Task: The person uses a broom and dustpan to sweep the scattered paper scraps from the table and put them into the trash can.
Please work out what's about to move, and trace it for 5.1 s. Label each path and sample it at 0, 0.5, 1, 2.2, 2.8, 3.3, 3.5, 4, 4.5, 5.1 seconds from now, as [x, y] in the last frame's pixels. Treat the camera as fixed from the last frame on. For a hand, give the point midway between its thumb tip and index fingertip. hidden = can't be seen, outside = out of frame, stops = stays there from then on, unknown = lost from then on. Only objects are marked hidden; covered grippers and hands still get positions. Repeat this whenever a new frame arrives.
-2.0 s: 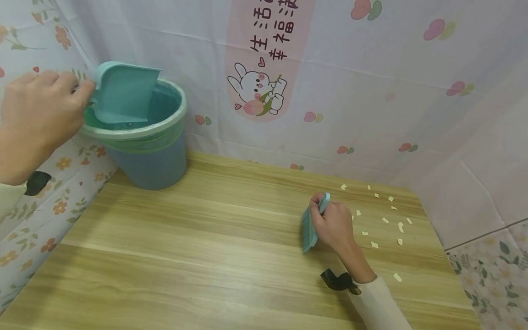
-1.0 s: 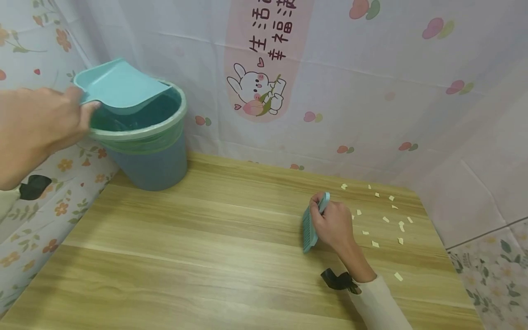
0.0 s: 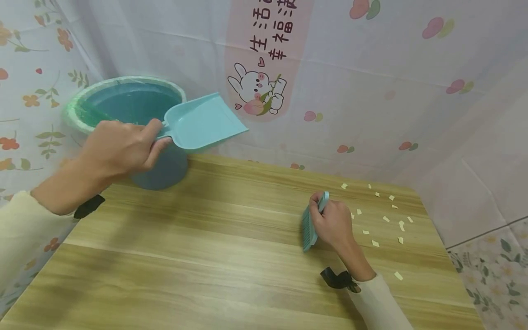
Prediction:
light blue dustpan: [200, 122] [236, 168] [256, 194] [264, 220] stops
light blue hand broom: [312, 223] [311, 223] [311, 224] [311, 223] [310, 223] [310, 223] [311, 223] [331, 224] [393, 239] [397, 259]
left hand: [157, 139] [203, 175] [227, 198] [241, 216] stops
right hand: [316, 205] [316, 205] [316, 206] [316, 206] [316, 206] [316, 206] [316, 205] [337, 204] [400, 224] [407, 238]

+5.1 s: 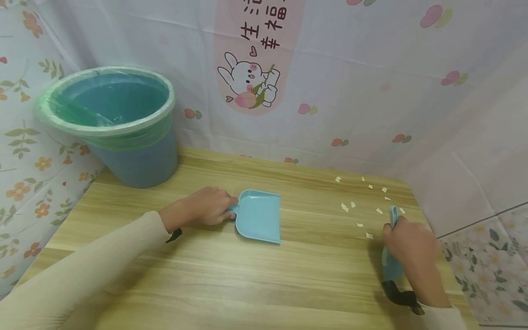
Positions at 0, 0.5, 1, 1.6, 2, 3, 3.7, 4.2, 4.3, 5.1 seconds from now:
light blue hand broom: [390, 252] [371, 228] [366, 214] [344, 211] [335, 213] [331, 212] [331, 214] [325, 220] [324, 220] [300, 213]
pale yellow paper scraps: [360, 225] [354, 217] [352, 213] [339, 215] [326, 219] [321, 216] [312, 221] [311, 220] [311, 220] [288, 216]
right hand: [401, 232] [383, 211] [369, 195] [338, 202] [335, 207] [331, 191] [331, 199] [326, 202] [323, 202] [297, 195]

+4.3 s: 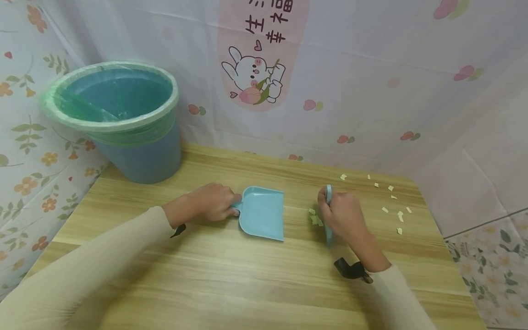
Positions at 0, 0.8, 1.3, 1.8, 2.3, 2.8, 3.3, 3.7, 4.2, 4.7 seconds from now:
light blue dustpan: [262, 213] [261, 213] [261, 213] [261, 213] [261, 213] [260, 213] [261, 213] [261, 213] [262, 213] [262, 202]
light blue hand broom: [328, 218] [304, 212] [290, 210] [294, 201] [297, 207] [285, 207] [294, 202] [311, 209] stops
pale yellow paper scraps: [315, 218] [292, 214] [279, 215] [269, 211] [269, 211] [269, 211] [269, 211] [269, 211] [269, 211] [270, 199]
left hand: [238, 211] [238, 211] [238, 210] [238, 210] [238, 210] [238, 210] [238, 210] [238, 210] [239, 209] [237, 199]
right hand: [328, 200] [302, 193] [289, 191] [298, 184] [294, 188] [284, 189] [301, 184] [316, 187] [316, 192] [317, 193]

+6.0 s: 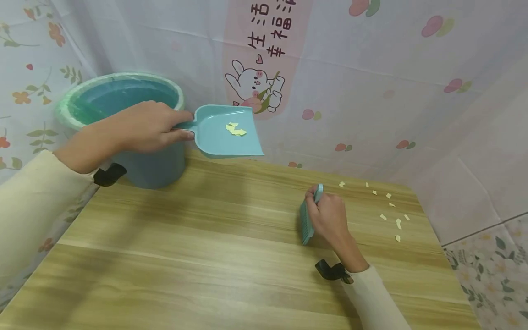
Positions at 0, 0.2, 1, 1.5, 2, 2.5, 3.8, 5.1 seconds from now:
light blue dustpan: [225, 131] [206, 120] [141, 101] [113, 89] [122, 94] hidden [149, 95] [259, 175]
pale yellow paper scraps: [236, 129] [217, 118] [152, 98] [122, 88] hidden hidden hidden hidden
left hand: [192, 134] [173, 122] [105, 107] [77, 107] [68, 93] unknown

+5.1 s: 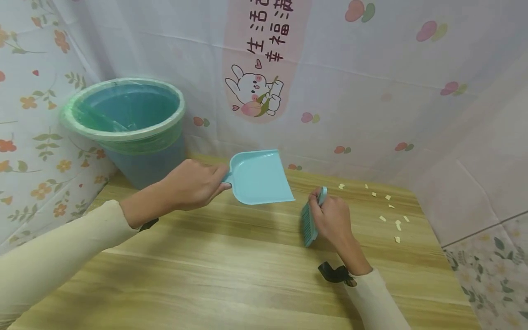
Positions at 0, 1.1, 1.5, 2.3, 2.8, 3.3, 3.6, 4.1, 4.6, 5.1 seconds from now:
light blue dustpan: [258, 177] [270, 218] stops
light blue hand broom: [310, 219] [311, 220] [310, 220] [310, 220] [334, 221] [393, 221] [416, 224] [408, 221] [373, 215] [370, 213]
pale yellow paper scraps: [389, 211] [389, 211] [389, 211] [389, 211] [389, 211] [389, 211] [389, 211] [386, 211] [362, 214] [350, 213]
left hand: [226, 184] [248, 214] [247, 217] stops
right hand: [317, 201] [316, 201] [316, 201] [316, 200] [341, 199] [404, 208] [426, 207] [407, 206] [368, 202] [369, 196]

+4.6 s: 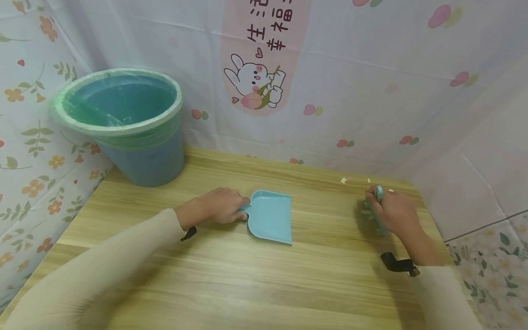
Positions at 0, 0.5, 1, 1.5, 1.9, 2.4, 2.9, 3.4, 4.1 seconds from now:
light blue hand broom: [377, 211] [374, 209] [408, 201] [388, 185] [369, 181] [352, 189] [341, 211] [341, 187] [326, 216]
pale yellow paper scraps: [368, 212] [356, 210] [356, 210] [359, 204] [353, 205] [348, 209] [343, 219] [343, 219] hidden
right hand: [373, 197] [373, 191] [405, 188] [385, 183] [366, 180] [354, 195] [345, 218] [341, 195] [331, 224]

